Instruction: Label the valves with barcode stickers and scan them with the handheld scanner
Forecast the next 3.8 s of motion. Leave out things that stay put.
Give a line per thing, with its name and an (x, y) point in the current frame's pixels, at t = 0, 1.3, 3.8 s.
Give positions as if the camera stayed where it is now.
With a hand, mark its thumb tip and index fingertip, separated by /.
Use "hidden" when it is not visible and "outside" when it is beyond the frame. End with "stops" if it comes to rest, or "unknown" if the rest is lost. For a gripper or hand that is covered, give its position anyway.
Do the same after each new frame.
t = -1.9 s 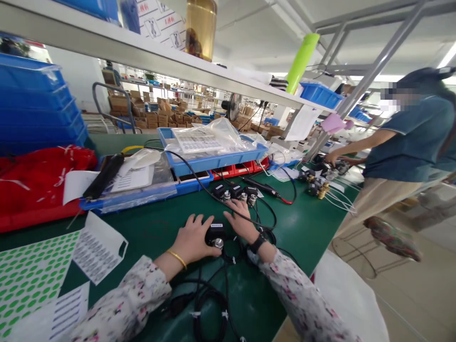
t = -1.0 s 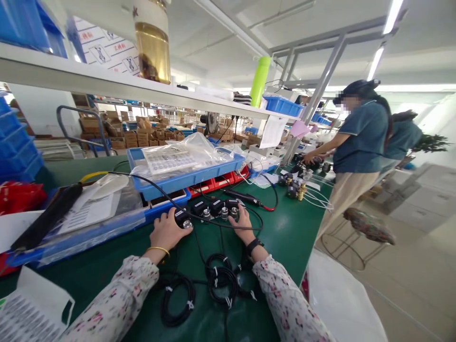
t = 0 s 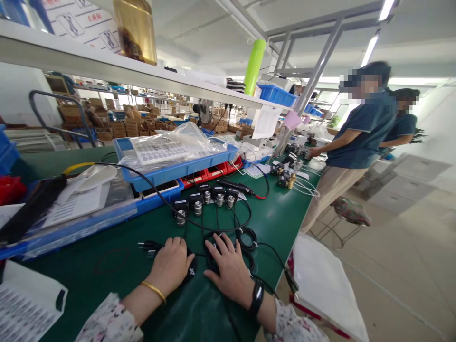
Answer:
black valve with silver fitting: (180, 211) (206, 209) (213, 208)
bundle of coiled black power cords: (232, 253) (257, 233) (253, 217)
left hand: (190, 254)/(184, 249) (211, 211)/(200, 197) unknown
right hand: (203, 277)/(204, 244) (234, 247)/(228, 237) (118, 235)/(128, 224)

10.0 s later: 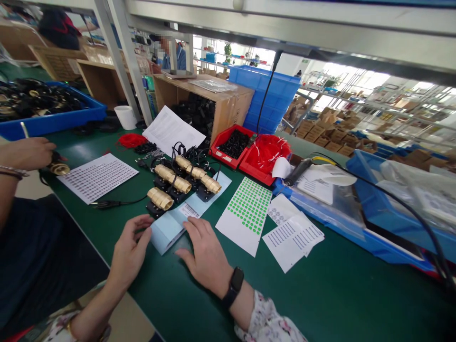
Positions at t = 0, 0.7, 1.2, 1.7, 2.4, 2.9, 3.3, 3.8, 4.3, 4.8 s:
light blue label backing strip: (187, 212) (184, 219) (236, 246) stops
brass valve with black actuator and cord: (160, 202) (158, 202) (160, 202) (157, 203) (163, 223) (172, 217) (181, 216) (179, 215) (191, 209) (200, 192)
brass valve with black actuator and cord: (209, 186) (209, 186) (209, 186) (219, 197) (232, 206) (205, 210) (205, 209) hidden hidden hidden
left hand: (152, 224)/(147, 214) (165, 210)/(155, 204) (169, 209)/(157, 205) (169, 210)/(157, 206) (169, 228)/(159, 225) (177, 224)/(171, 220) (154, 204)/(152, 198) (152, 159)/(151, 161) (134, 141)/(140, 134) (187, 127)/(191, 112)
right hand: (180, 248)/(184, 225) (177, 249)/(178, 231) (223, 201)/(231, 192) (215, 212)/(220, 194) (222, 218)/(227, 201) (195, 223)/(206, 202) (203, 217)/(219, 189) (182, 223)/(186, 206) (193, 215)/(200, 207) (200, 197)/(205, 191)

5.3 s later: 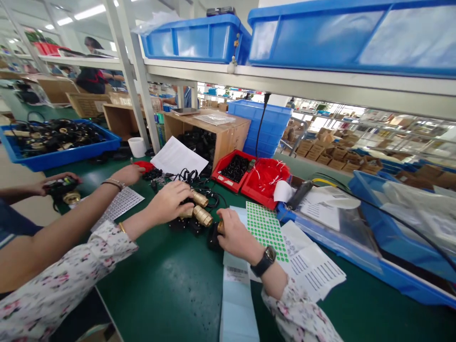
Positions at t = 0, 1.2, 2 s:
brass valve with black actuator and cord: (221, 231) (216, 212) hidden
brass valve with black actuator and cord: (185, 214) (198, 222) (180, 214)
left hand: (193, 205)/(193, 198) (194, 223)/(199, 211) unknown
right hand: (221, 235)/(216, 217) (215, 210)/(215, 210) (184, 220)/(194, 196)

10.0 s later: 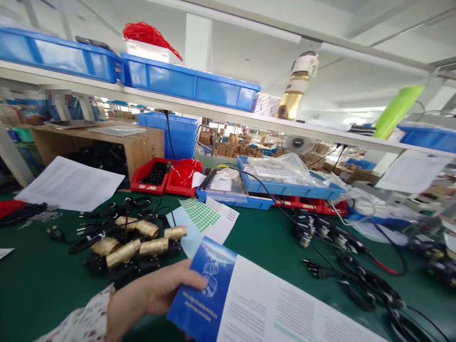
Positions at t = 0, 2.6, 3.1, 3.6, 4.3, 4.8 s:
blue and white leaflet: (260, 304) (190, 176) (192, 179) (193, 177) (191, 172) (191, 172)
left hand: (211, 286)/(222, 276) (189, 184)/(187, 184) (189, 187)/(190, 189) (188, 191)/(188, 189) (214, 180)/(211, 175) (214, 178)/(210, 175)

